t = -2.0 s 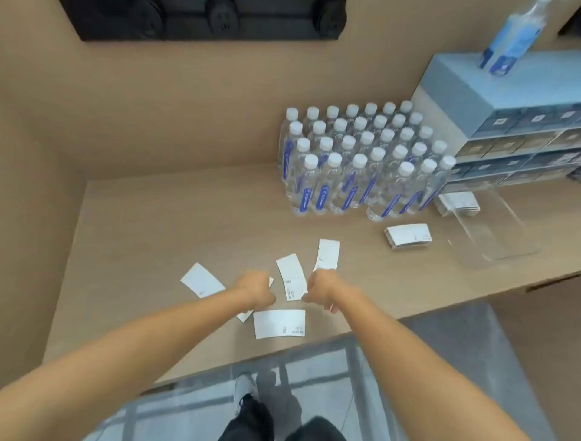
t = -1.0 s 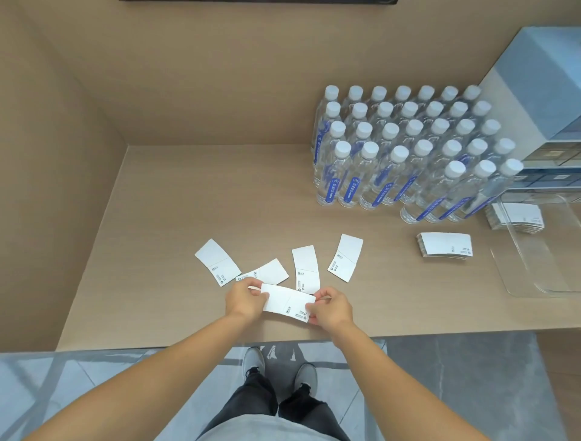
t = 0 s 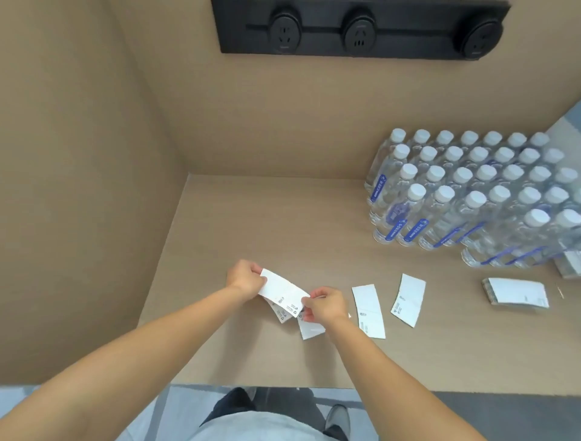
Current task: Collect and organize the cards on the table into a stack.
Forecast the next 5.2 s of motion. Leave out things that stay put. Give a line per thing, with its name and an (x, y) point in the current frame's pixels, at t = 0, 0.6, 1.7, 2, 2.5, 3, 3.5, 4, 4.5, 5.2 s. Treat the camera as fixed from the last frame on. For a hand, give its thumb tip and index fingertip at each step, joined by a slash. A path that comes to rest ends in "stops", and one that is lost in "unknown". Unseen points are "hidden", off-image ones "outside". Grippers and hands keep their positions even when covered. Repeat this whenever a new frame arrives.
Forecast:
white curved card: (311, 328) (311, 328) (323, 321) (341, 318) (348, 311) (299, 276) (291, 260) (279, 293) (280, 297) (279, 306)
left hand: (261, 279)/(264, 275) (263, 277)/(267, 278) (341, 332)/(340, 300) (339, 328)/(335, 304) (349, 317)/(346, 285) (280, 269)/(282, 263) (278, 283)/(284, 279) (263, 277)/(266, 273) (263, 278)/(266, 275) (361, 289)/(359, 283)
right hand: (306, 303)/(309, 300) (293, 320)/(288, 310) (329, 339)/(334, 334) (357, 322)/(358, 318) (374, 318)/(370, 319) (324, 281)/(322, 283) (291, 278)/(290, 274) (300, 307)/(300, 300) (296, 310)/(298, 305) (375, 334)/(377, 337)

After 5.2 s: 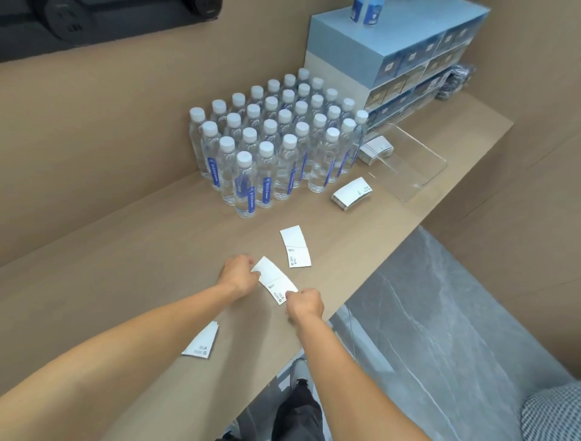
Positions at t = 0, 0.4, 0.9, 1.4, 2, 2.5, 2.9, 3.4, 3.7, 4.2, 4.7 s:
white curved card: (275, 279) (272, 280) (211, 306) (185, 334) (193, 341) (193, 341) (193, 341) (193, 341) (193, 341) hidden hidden
white curved card: (296, 246) (296, 246) (296, 246) (296, 246) (296, 246) (296, 246) (297, 246) (280, 261) (229, 278) (183, 335) (189, 337)
left hand: (256, 270)/(252, 265) (253, 266)/(252, 271) (178, 307)/(178, 309) (150, 334)/(154, 329) (183, 299)/(187, 298) (281, 247)/(283, 247) (292, 240)/(287, 228) (271, 251)/(268, 245) (212, 270)/(206, 263) (162, 337)/(154, 329) (160, 338)/(159, 326)
right hand: (288, 296)/(291, 297) (286, 289)/(286, 290) (237, 309)/(239, 304) (214, 336)/(208, 328) (247, 311)/(241, 307) (317, 269)/(314, 268) (302, 264)/(311, 261) (293, 270)/(299, 267) (249, 286)/(253, 284) (210, 328)/(210, 326) (212, 337)/(213, 333)

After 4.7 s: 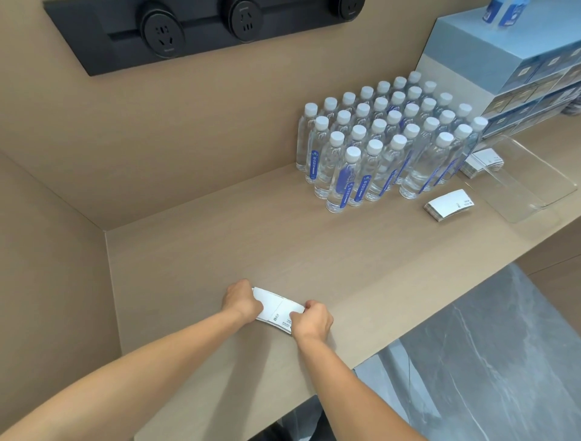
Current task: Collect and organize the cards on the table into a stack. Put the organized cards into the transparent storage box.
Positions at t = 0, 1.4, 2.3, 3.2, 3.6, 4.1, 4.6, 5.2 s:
white curved card: (277, 309) (277, 308) (277, 311) (479, 255) (480, 208) (457, 196) (456, 197) (449, 203)
left hand: (253, 304)/(251, 294) (256, 321)/(252, 300) (254, 322)/(252, 305) (458, 262)/(447, 248) (461, 219)/(450, 207) (452, 208)/(437, 201) (455, 211)/(439, 205) (449, 216)/(432, 208)
right hand: (298, 315)/(299, 311) (305, 321)/(305, 302) (303, 324)/(303, 307) (503, 280)/(504, 253) (503, 224)/(503, 208) (480, 200)/(468, 188) (476, 201)/(461, 191) (469, 202)/(452, 195)

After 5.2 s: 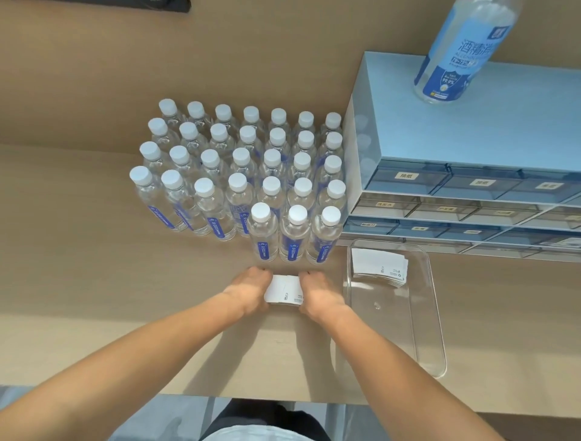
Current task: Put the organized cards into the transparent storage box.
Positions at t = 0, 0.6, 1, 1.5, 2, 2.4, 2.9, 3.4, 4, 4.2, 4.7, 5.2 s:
white curved card: (284, 289) (284, 288) (283, 287) (282, 288) (284, 288) (282, 289) (320, 280) (405, 309) (387, 299) (384, 299) (382, 294) (385, 294)
stack of white cards: (284, 295) (284, 293) (283, 294) (283, 293) (285, 293) (283, 294) (319, 286) (401, 312) (384, 302) (381, 303) (380, 297) (381, 297)
left hand: (266, 304)/(264, 284) (274, 312)/(267, 272) (255, 246)/(262, 277) (266, 262)/(273, 277) (273, 290)/(265, 289) (270, 290)/(268, 288) (305, 279)/(304, 279) (390, 310)/(382, 305) (371, 301)/(364, 297) (369, 303)/(362, 299) (372, 294)/(357, 296) (377, 295)/(362, 295)
right hand: (308, 303)/(303, 283) (300, 311)/(303, 267) (306, 253)/(306, 268) (302, 256)/(297, 270) (297, 287)/(310, 285) (294, 292)/(304, 287) (336, 284)/(339, 282) (422, 317)/(429, 314) (405, 305)/(402, 297) (402, 302)/(400, 295) (403, 302)/(402, 295) (405, 294)/(404, 291)

